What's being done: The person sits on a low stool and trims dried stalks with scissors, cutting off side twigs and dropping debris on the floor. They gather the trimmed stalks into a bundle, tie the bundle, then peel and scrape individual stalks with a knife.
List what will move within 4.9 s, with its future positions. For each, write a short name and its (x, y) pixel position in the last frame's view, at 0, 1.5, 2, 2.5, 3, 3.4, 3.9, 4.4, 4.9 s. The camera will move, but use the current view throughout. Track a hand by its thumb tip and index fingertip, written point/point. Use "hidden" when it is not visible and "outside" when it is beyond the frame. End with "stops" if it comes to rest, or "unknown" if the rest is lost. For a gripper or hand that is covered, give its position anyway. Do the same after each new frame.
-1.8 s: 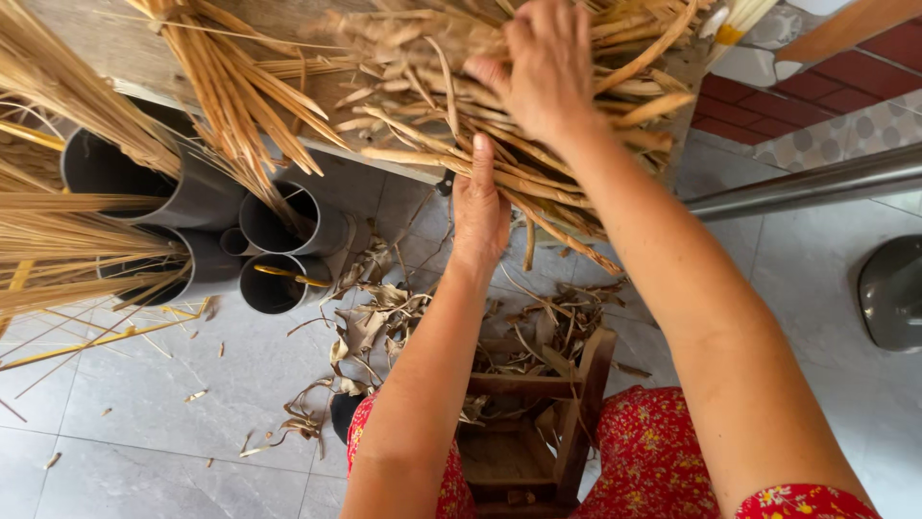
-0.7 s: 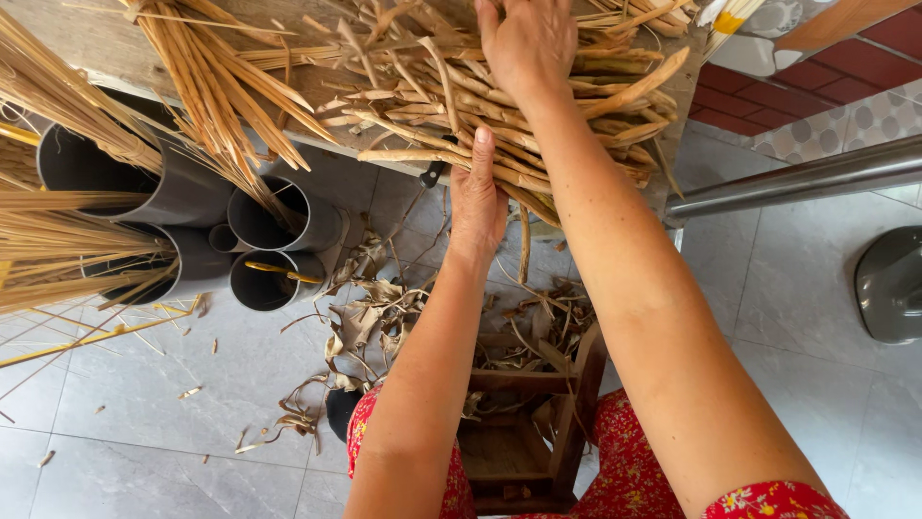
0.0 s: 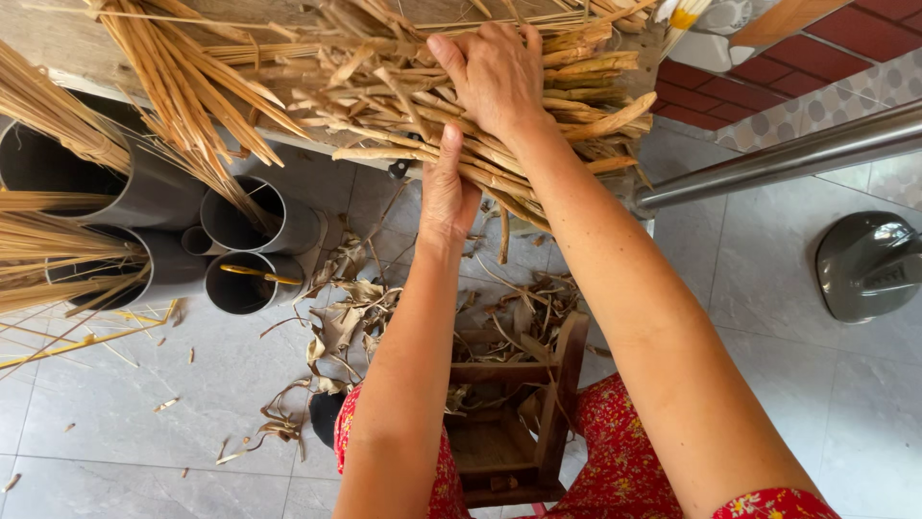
bundle of dried stalks: (468, 101) (531, 451) (590, 504) outside outside (256, 498) (262, 476) (266, 431) (290, 426)
left hand: (448, 130)/(459, 110) (556, 492)/(545, 403) outside/(619, 473) outside/(459, 498) outside outside/(195, 463) outside/(210, 438) (197, 443)/(221, 394) (251, 411)/(267, 370)
right hand: (434, 41)/(448, 47) (508, 507)/(548, 431) outside/(591, 480) outside/(710, 508) outside/(688, 494) (742, 514)/(734, 497) (582, 455)/(582, 442) (524, 351)/(518, 342) (481, 281)/(474, 270)

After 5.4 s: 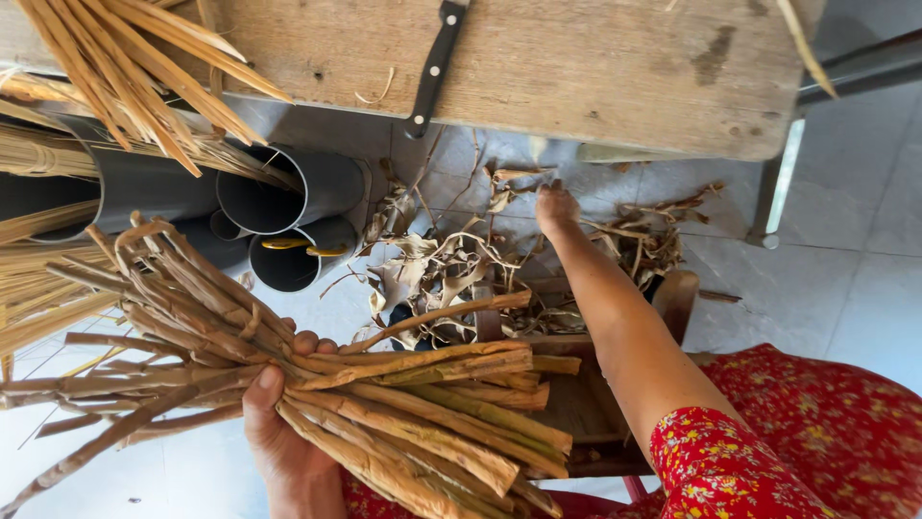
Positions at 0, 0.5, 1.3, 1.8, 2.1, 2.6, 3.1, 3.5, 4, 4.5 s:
bundle of dried stalks: (303, 382) (341, 343) (383, 315) (380, 316) (386, 336) (457, 363) (409, 349) (403, 326) (408, 341) (411, 349)
small pale scrap: (555, 185) (591, 199) hidden hidden hidden hidden hidden hidden hidden hidden
left hand: (269, 372)/(288, 326) (331, 333)/(333, 289) (367, 299)/(362, 272) (373, 300)/(374, 271) (392, 315)/(382, 281) (477, 354)/(461, 297) (404, 332)/(407, 298) (396, 313)/(397, 283) (402, 317)/(396, 283) (419, 330)/(407, 282)
right hand: (536, 189)/(541, 183) (577, 202)/(582, 180) outside outside outside (490, 460)/(485, 286) outside outside outside (859, 67)/(840, 10)

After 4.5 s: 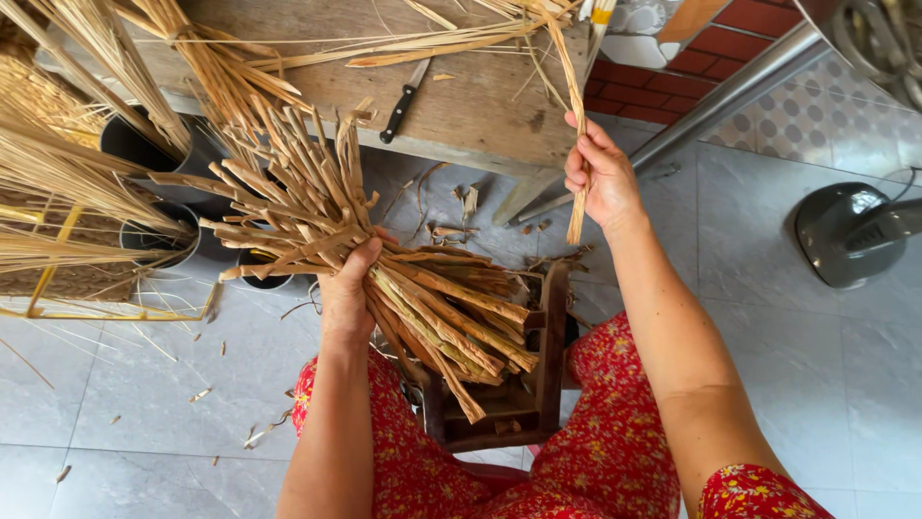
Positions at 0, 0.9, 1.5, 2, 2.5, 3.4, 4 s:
bundle of dried stalks: (367, 264) (366, 272) (367, 266) (387, 265) (488, 346) (519, 448) (520, 413)
long curved dried stalk: (576, 104) (467, 111) (455, 107) (455, 107) (455, 107) hidden hidden
thin dried tying strip: hidden hidden hidden (567, 33) (592, 306) outside (604, 442)
left hand: (374, 242)/(368, 223) (367, 256)/(372, 241) (370, 251)/(368, 238) (394, 252)/(396, 235) (516, 348)/(526, 286) (573, 480)/(556, 407) (590, 416)/(575, 385)
right hand: (582, 137)/(570, 117) (505, 100)/(500, 95) (449, 25)/(451, 24) (606, 52)/(599, 43) (657, 319)/(646, 309) outside (614, 479)/(617, 469)

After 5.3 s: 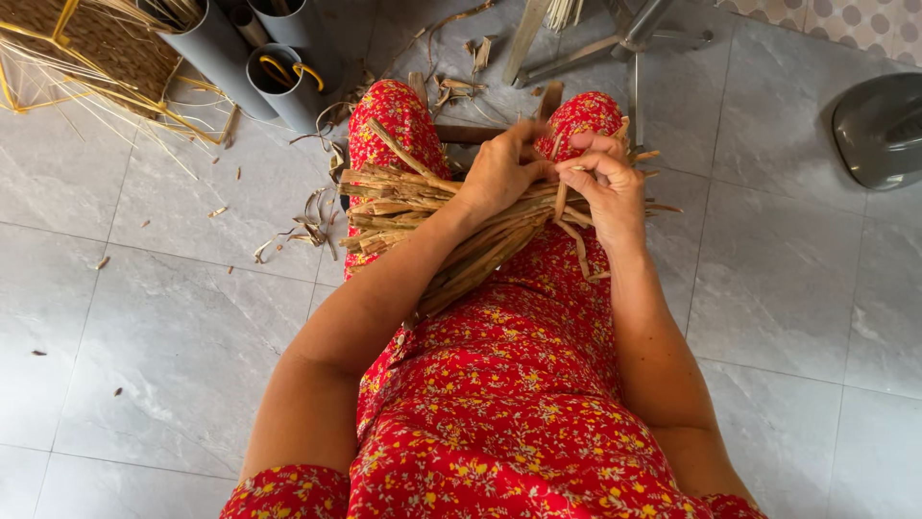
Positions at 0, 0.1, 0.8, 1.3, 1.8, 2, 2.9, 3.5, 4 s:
bundle of dried stalks: (483, 213) (485, 215) (489, 222) (490, 221) (491, 220) (491, 218) (492, 221) (488, 226) (491, 233)
thin dried tying strip: (559, 198) (559, 197) (550, 202) (542, 204) (553, 212) (552, 208) (553, 211) (551, 213) (552, 220)
left hand: (549, 166)/(545, 125) (558, 169)/(559, 159) (558, 180)/(551, 192) (542, 201)/(546, 193) (547, 204)/(548, 195) (551, 191)/(552, 181) (529, 193)/(526, 182) (542, 197)/(546, 186) (545, 202)/(548, 202)
right hand: (562, 174)/(564, 164) (560, 175)/(562, 166) (561, 186)/(573, 177) (542, 210)/(556, 203) (557, 195)/(554, 176) (557, 188)/(557, 178) (570, 194)/(574, 194) (562, 194)/(569, 191) (572, 202)/(573, 206)

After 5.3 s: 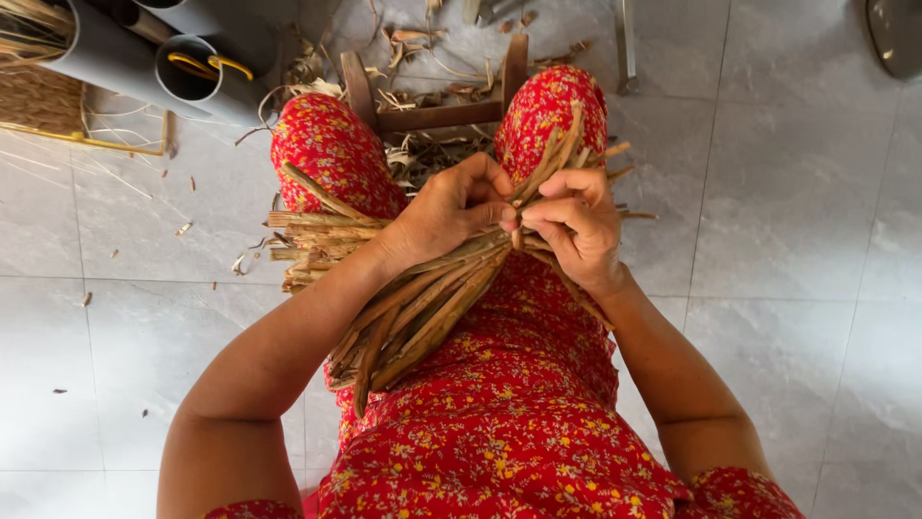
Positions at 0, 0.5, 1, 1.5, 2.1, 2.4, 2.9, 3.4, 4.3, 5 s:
thin dried tying strip: (517, 232) (511, 237) (514, 238) (513, 226) (513, 225) (512, 226) (511, 236) (507, 239) stops
left hand: (508, 210)/(506, 200) (508, 235)/(508, 221) (512, 225)/(508, 216) (514, 213)/(505, 203) (516, 215)/(503, 203) (513, 208)/(500, 192) (510, 222)/(497, 208) (512, 222)/(497, 210) (497, 228)/(482, 219) (495, 229)/(493, 217)
right hand: (529, 215)/(535, 212) (507, 216)/(517, 207) (523, 218)/(524, 206) (521, 200)/(521, 187) (519, 199)/(516, 188) (519, 193)/(520, 183) (522, 199)/(529, 196) (522, 217)/(531, 214) (502, 236)/(519, 227) (504, 227)/(515, 216)

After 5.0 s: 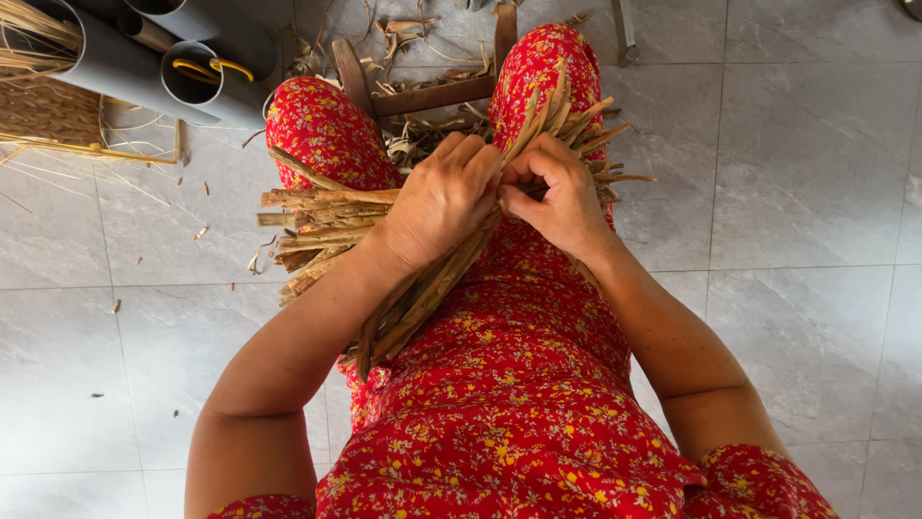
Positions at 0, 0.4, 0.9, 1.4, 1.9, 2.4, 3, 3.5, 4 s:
bundle of dried stalks: (444, 223) (445, 224) (443, 213) (448, 213) (447, 214) (446, 215) (456, 180) (495, 182) (512, 116)
thin dried tying strip: (500, 198) (505, 197) (505, 190) (508, 186) (508, 190) (509, 194) (504, 151) (540, 143) (530, 80)
left hand: (491, 193)/(487, 178) (496, 181)/(487, 176) (498, 174)/(495, 165) (501, 170)/(494, 164) (502, 177)/(490, 169) (502, 206)/(494, 195) (488, 199)/(448, 155) (516, 251)/(497, 118) (528, 175)/(492, 103)
right hand: (502, 192)/(511, 180) (514, 183)/(513, 172) (509, 169)/(506, 154) (513, 162)/(509, 148) (517, 168)/(519, 155) (521, 179)/(515, 165) (519, 255)/(508, 234) (576, 117)/(556, 73) (574, 27)/outside

